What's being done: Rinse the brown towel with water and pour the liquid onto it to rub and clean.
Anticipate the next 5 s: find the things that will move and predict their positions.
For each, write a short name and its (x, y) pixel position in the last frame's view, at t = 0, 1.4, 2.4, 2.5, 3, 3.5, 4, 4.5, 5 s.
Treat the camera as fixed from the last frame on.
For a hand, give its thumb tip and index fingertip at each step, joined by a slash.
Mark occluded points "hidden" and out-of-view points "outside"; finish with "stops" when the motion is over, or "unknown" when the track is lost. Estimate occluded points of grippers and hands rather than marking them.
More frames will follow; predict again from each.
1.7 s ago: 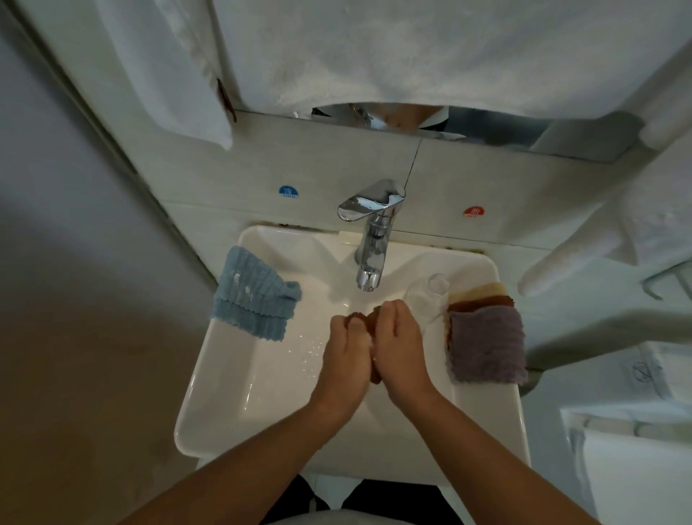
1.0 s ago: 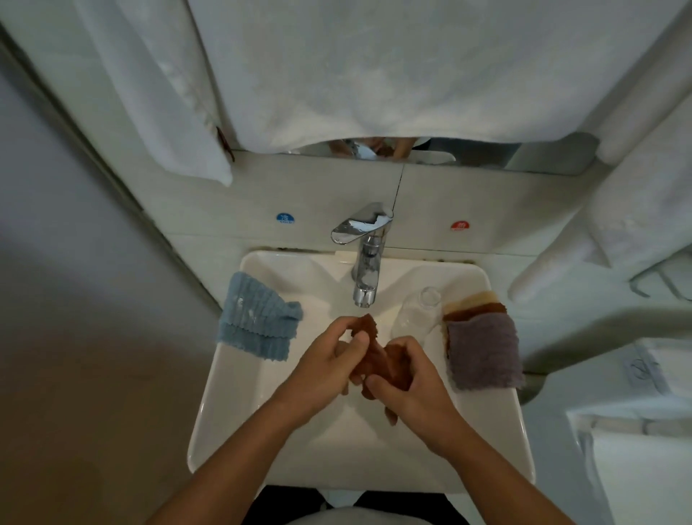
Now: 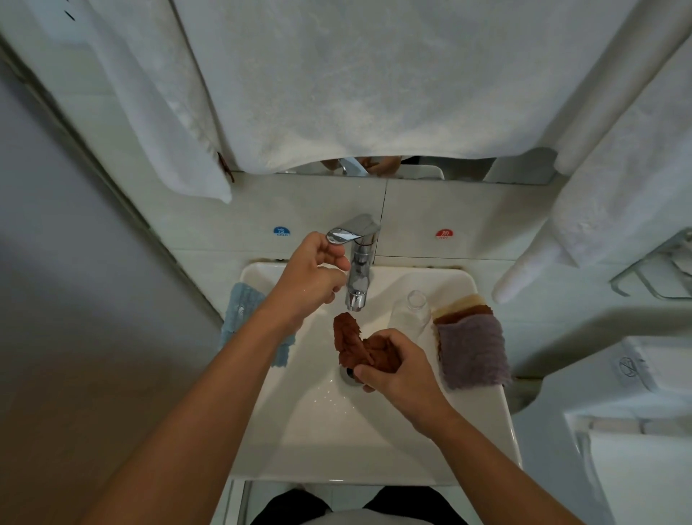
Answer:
brown towel: (363, 347) (338, 325) (335, 345) (339, 350) (351, 353) (345, 349) (339, 349) (356, 353) (342, 355)
left hand: (338, 281)/(339, 256) (334, 318)/(343, 324) (335, 323)/(334, 338) (337, 324)/(340, 334) (341, 332)/(345, 344) (342, 329)/(346, 341) (342, 326)/(341, 338) (344, 328)/(349, 345) (329, 321)/(330, 337)
right hand: (355, 373)/(366, 351) (342, 323)/(335, 329) (343, 325)/(338, 338) (347, 324)/(340, 337) (363, 325)/(358, 340) (356, 319)/(350, 336) (349, 318)/(342, 335) (364, 322)/(359, 335) (346, 329)/(334, 348)

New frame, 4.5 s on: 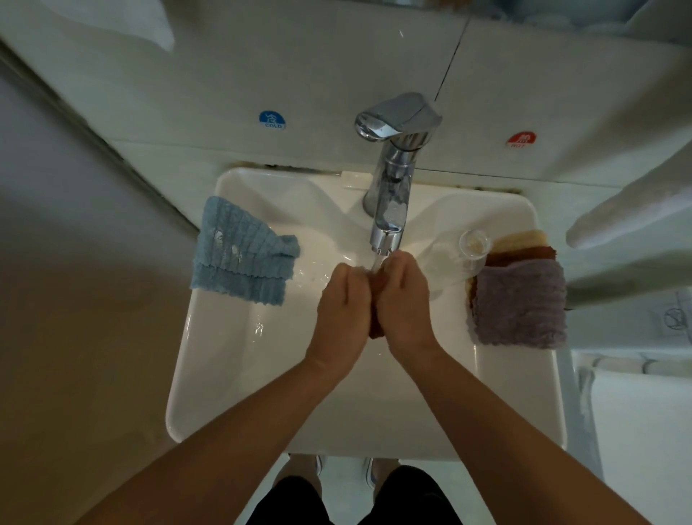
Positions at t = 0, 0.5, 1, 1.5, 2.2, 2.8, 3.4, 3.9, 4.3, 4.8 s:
brown towel: (375, 303) (358, 308) (381, 292) (353, 294) (358, 298) (366, 298) (359, 289) (376, 291) (371, 285) (348, 276)
left hand: (360, 270)/(366, 292) (340, 259)/(342, 281) (370, 256)/(374, 275) (313, 255)/(328, 268) (342, 257)/(371, 276) (368, 274)/(368, 283) (349, 255)/(354, 272) (367, 256)/(370, 277) (362, 242)/(365, 263) (353, 288)/(343, 263)
right hand: (387, 261)/(381, 280) (366, 276)/(347, 299) (398, 241)/(385, 258) (357, 323)/(368, 293) (371, 282)/(357, 271) (385, 252)/(383, 260) (370, 252)/(360, 276) (382, 246)/(372, 266) (380, 250)/(362, 269) (361, 288)/(371, 278)

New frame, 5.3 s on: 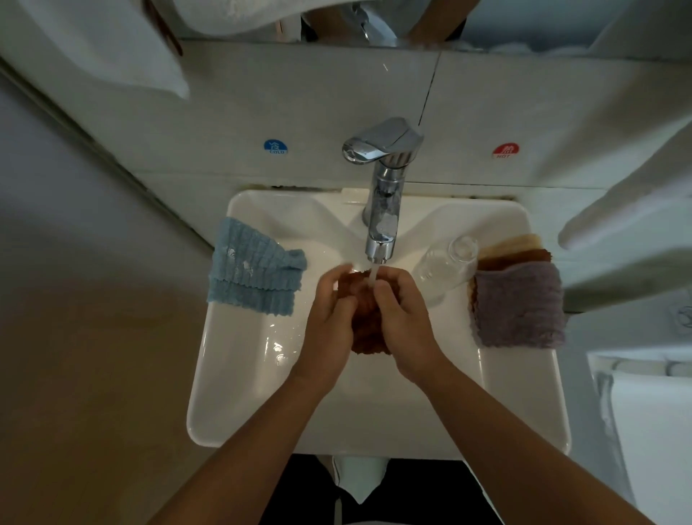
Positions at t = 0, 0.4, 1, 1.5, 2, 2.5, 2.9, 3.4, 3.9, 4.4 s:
brown towel: (365, 312) (362, 293) (369, 301) (360, 291) (370, 308) (356, 292) (367, 284) (376, 303) (364, 319) (367, 318)
left hand: (353, 293)/(358, 270) (352, 278)/(352, 286) (358, 275)/(363, 295) (351, 265)/(355, 283) (366, 297)/(359, 291) (341, 261)/(369, 279) (362, 265)/(367, 277) (369, 274)/(385, 296) (359, 270)/(390, 312) (364, 296)/(367, 301)
right hand: (373, 281)/(368, 274) (358, 275)/(364, 261) (379, 267)/(373, 287) (373, 261)/(363, 283) (386, 271)/(380, 275) (363, 267)/(374, 263) (374, 275)/(369, 289) (391, 267)/(380, 284) (374, 279)/(372, 293) (425, 309)/(464, 294)

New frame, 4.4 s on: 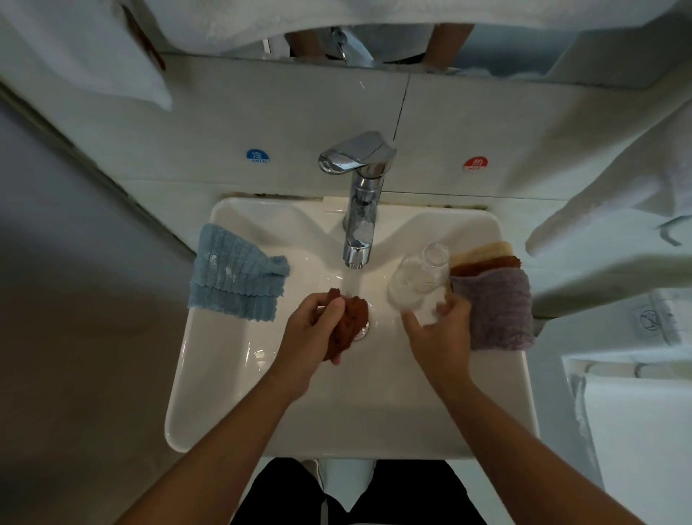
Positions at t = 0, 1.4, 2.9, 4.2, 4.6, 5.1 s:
brown towel: (346, 323) (347, 318) (355, 316) (388, 306) (357, 311) (359, 317)
left hand: (343, 301)/(346, 306) (337, 279)/(339, 294) (337, 280)/(350, 299) (313, 237)/(309, 164) (356, 368)/(350, 269) (340, 274)/(354, 297)
right hand: (403, 314)/(440, 299) (357, 293)/(353, 297) (364, 273)/(352, 293) (379, 323)/(383, 285) (348, 319)/(360, 287) (355, 279)/(343, 307)

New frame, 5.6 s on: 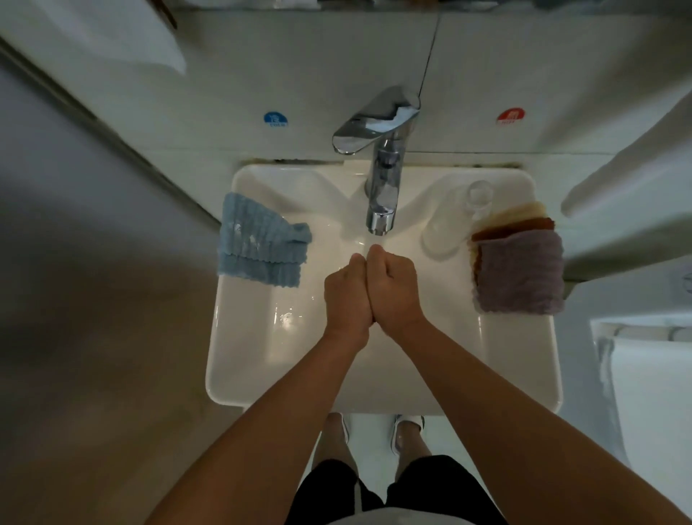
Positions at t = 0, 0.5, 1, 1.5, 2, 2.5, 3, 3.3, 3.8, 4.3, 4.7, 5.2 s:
brown towel: (386, 289) (387, 292) (360, 278) hidden hidden hidden (406, 286) (407, 285) (407, 268) (397, 260) (401, 268) (390, 261)
left hand: (362, 261)/(373, 280) (374, 252)/(378, 271) (367, 255)/(382, 268) (352, 239)/(379, 282) (357, 248)/(383, 283) (359, 255)/(389, 291) (401, 305)/(396, 276) (396, 288)/(367, 286) (387, 282)/(368, 233) (364, 249)/(350, 228) (360, 253)/(337, 210) (340, 267)/(349, 219)
right hand: (374, 252)/(373, 283) (385, 240)/(379, 262) (410, 237)/(378, 268) (386, 242)/(379, 278) (379, 245)/(380, 278) (382, 256)/(381, 289) (403, 305)/(401, 266) (417, 308)/(439, 279) (448, 260)/(469, 271) (429, 290)/(443, 253) (449, 253)/(464, 196) (465, 253)/(449, 231)

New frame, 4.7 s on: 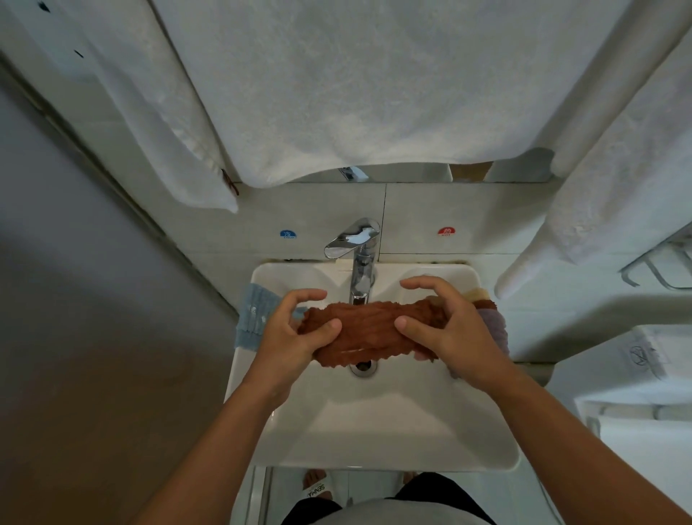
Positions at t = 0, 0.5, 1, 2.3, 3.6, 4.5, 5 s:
brown towel: (368, 331) (359, 326) (345, 311) (382, 352) (451, 375) (495, 365) (489, 362)
left hand: (341, 322)/(326, 293) (327, 331)/(332, 298) (336, 322)/(348, 281) (347, 337)/(348, 337) (398, 362)/(409, 351) (461, 376)/(456, 343) (451, 380)/(444, 351)
right hand: (396, 319)/(404, 284) (405, 319)/(398, 306) (367, 326)/(371, 313) (426, 371)/(430, 356) (509, 384)/(500, 351) (550, 378)/(537, 340) (523, 375)/(518, 347)

